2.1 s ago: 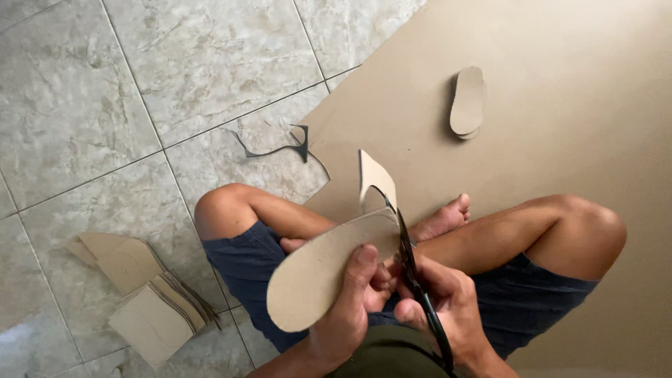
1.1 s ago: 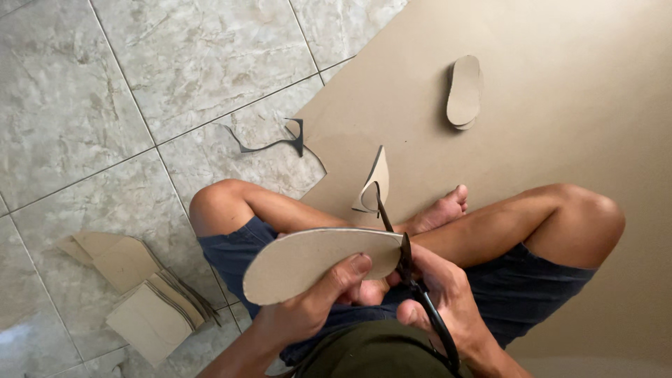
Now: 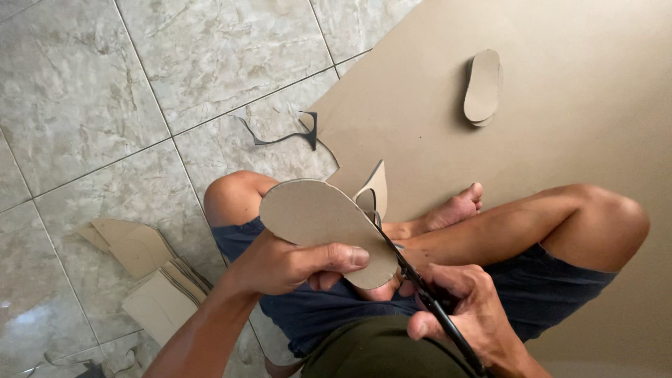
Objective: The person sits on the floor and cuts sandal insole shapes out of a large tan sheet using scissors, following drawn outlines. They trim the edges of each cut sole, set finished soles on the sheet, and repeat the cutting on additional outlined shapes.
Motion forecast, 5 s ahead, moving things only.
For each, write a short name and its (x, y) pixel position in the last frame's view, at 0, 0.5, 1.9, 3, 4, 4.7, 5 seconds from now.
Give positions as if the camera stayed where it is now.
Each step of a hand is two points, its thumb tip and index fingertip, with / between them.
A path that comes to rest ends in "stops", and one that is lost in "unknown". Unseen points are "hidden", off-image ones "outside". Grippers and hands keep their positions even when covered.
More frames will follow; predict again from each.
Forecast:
black scissors: (412, 275) (438, 242) (528, 222) (447, 288) (439, 287) (431, 287) (434, 291)
tan insole with dark back: (328, 231) (381, 252) (484, 188) (496, 86) stops
tan outlined insole piece with dark back: (375, 189) (369, 175) (369, 175) (398, 243) (398, 299) (367, 308) (362, 313)
left hand: (358, 255)/(361, 263) (360, 233)/(363, 205) (395, 209)/(389, 173) (382, 212)/(393, 197) (397, 257)/(401, 262) (387, 270)/(386, 279) (392, 279)/(388, 282)
right hand: (414, 330)/(411, 298) (405, 280)/(403, 259) (492, 225)/(495, 231) (419, 290)/(406, 253) (415, 295)/(415, 272) (410, 311)/(416, 289) (419, 323)/(406, 291)

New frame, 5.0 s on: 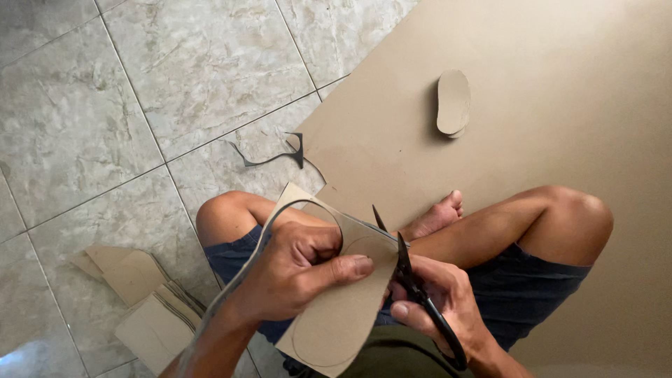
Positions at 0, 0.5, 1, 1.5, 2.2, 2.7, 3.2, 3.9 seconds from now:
black scissors: (408, 280) (414, 266) (405, 274) (403, 275) (403, 286) (398, 289) (406, 291) (421, 304)
tan outlined insole piece with dark back: (341, 297) (328, 260) (316, 263) (310, 251) (303, 231) (317, 217) (336, 226) (357, 252)
left hand: (366, 266)/(365, 271) (370, 254)/(379, 246) (360, 250)/(369, 257) (354, 251)/(359, 267) (349, 258)/(347, 267) (336, 239)/(336, 248) (341, 240)/(347, 259) (354, 252)/(360, 271)
right hand: (396, 309)/(386, 283) (402, 305)/(394, 276) (401, 306)/(384, 266) (396, 314)/(389, 281) (400, 321)/(384, 284) (398, 335)/(390, 300) (398, 323)/(383, 271) (390, 312)/(386, 270)

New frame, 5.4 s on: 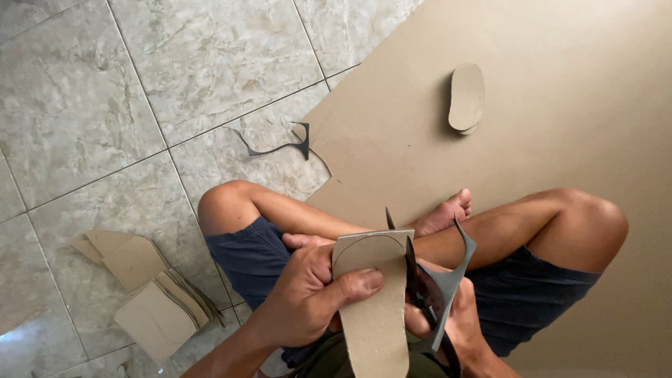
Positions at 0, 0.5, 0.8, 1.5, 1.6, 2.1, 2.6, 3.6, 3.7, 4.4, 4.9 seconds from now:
black scissors: (416, 289) (413, 290) (413, 279) (405, 275) (405, 275) (407, 278) (400, 278) (391, 290) (387, 289) (379, 251) (388, 253)
tan outlined insole piece with dark back: (374, 305) (354, 308) (338, 282) (320, 262) (319, 264) (319, 262) (315, 258) (308, 250) (307, 250) (343, 254) (327, 216)
thin dark offcut strip: hidden hidden hidden hidden hidden hidden hidden (406, 276) (403, 280) (395, 251) (389, 241)
left hand: (369, 280)/(379, 289) (363, 291)/(383, 286) (351, 254)/(369, 257) (353, 252)/(363, 265) (353, 255)/(365, 268) (352, 261)/(364, 269) (350, 270)/(359, 281) (318, 268)/(353, 252) (314, 267)/(347, 252) (327, 246)/(310, 207) (312, 229)/(318, 224)
right hand: (400, 308)/(393, 281) (389, 316)/(389, 292) (396, 315)/(392, 287) (410, 316)/(386, 281) (408, 316)/(394, 287) (403, 324)/(403, 300) (401, 330)/(396, 297) (383, 329)/(397, 309) (380, 328)/(395, 312) (366, 286)/(359, 266) (386, 259)/(390, 245)

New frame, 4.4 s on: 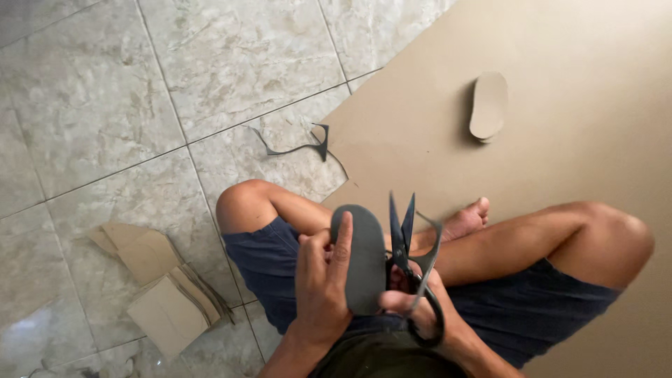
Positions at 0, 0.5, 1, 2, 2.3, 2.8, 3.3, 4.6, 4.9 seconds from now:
black scissors: (401, 257) (406, 259) (449, 271) (583, 164) (514, 183) (473, 189) (336, 270) (490, 227) (445, 269)
tan outlined insole piece with dark back: (360, 258) (345, 219) (339, 214) (524, 129) (490, 108) stops
tan square piece with two sole outlines: (168, 317) (168, 317) (168, 317) (168, 317) (168, 317) (168, 317) (152, 309) (404, 182) (370, 153)
thin dark offcut strip: (427, 260) (414, 248) (414, 216) (414, 216) (410, 150) (289, 90) stops
left hand: (354, 251)/(340, 212) (338, 233)/(343, 228) (323, 222)/(329, 219) (416, 217)/(414, 186) (402, 189)/(389, 173) (245, 149)/(225, 132) (173, 304)/(118, 307) (394, 202)/(403, 207) (397, 209)/(403, 210)
right hand: (388, 292)/(379, 272) (404, 266)/(409, 252) (447, 291)/(468, 284) (550, 164)/(546, 172) (492, 188)/(491, 190) (450, 204)/(453, 204) (330, 287)/(345, 284) (481, 251)/(461, 254) (451, 301)/(421, 269)

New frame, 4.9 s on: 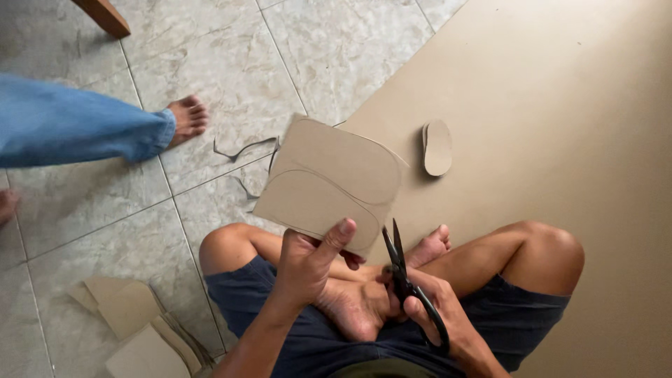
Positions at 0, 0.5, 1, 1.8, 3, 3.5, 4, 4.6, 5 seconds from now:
black scissors: (403, 278) (398, 290) (390, 284) (401, 300) (409, 298) (404, 297) (409, 294) (403, 298) (402, 301)
tan square piece with two sole outlines: (332, 186) (342, 199) (344, 202) (359, 229) (370, 244) (372, 260) (374, 286) (353, 304) (329, 302)
left hand: (350, 224)/(357, 226) (349, 243)/(352, 251) (347, 243)/(350, 254) (352, 260)/(358, 290) (353, 247)/(355, 273) (360, 257)/(360, 284) (369, 266)/(377, 275) (364, 278)/(372, 286) (347, 264)/(360, 279)
right hand: (407, 302)/(385, 283) (388, 312)/(374, 276) (379, 322)/(387, 300) (381, 310)/(383, 292) (390, 309)/(392, 296) (396, 310)/(400, 297) (398, 309)/(399, 302) (393, 320)/(388, 301) (396, 328)/(396, 315)

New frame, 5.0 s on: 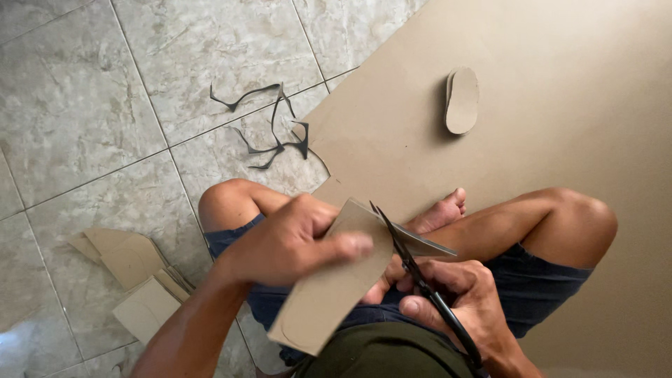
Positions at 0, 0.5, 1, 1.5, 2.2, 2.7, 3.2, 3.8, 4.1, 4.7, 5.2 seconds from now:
black scissors: (414, 273) (419, 259) (423, 266) (417, 265) (406, 272) (406, 275) (408, 285) (417, 291) (421, 289) (413, 266) (421, 291)
tan square piece with two sole outlines: (334, 275) (336, 249) (338, 256) (328, 250) (319, 234) (328, 223) (342, 231) (367, 258) (375, 262) (391, 288) (389, 301)
left hand: (356, 233)/(371, 249) (367, 242)/(381, 238) (378, 243)/(392, 249) (368, 244)/(376, 260) (349, 254)/(361, 249) (330, 229)/(336, 234) (346, 236)/(348, 245) (366, 260)/(370, 273) (372, 252)/(381, 262) (379, 254)/(386, 252) (382, 265)/(384, 271)
right hand: (406, 302)/(405, 286) (412, 291)/(399, 248) (424, 306)/(409, 268) (419, 307)/(406, 280) (413, 324)/(394, 286) (403, 322)/(394, 280) (405, 333)/(402, 298) (394, 306)/(395, 276) (397, 313)/(407, 295) (400, 312)/(408, 294) (403, 307)/(408, 285)

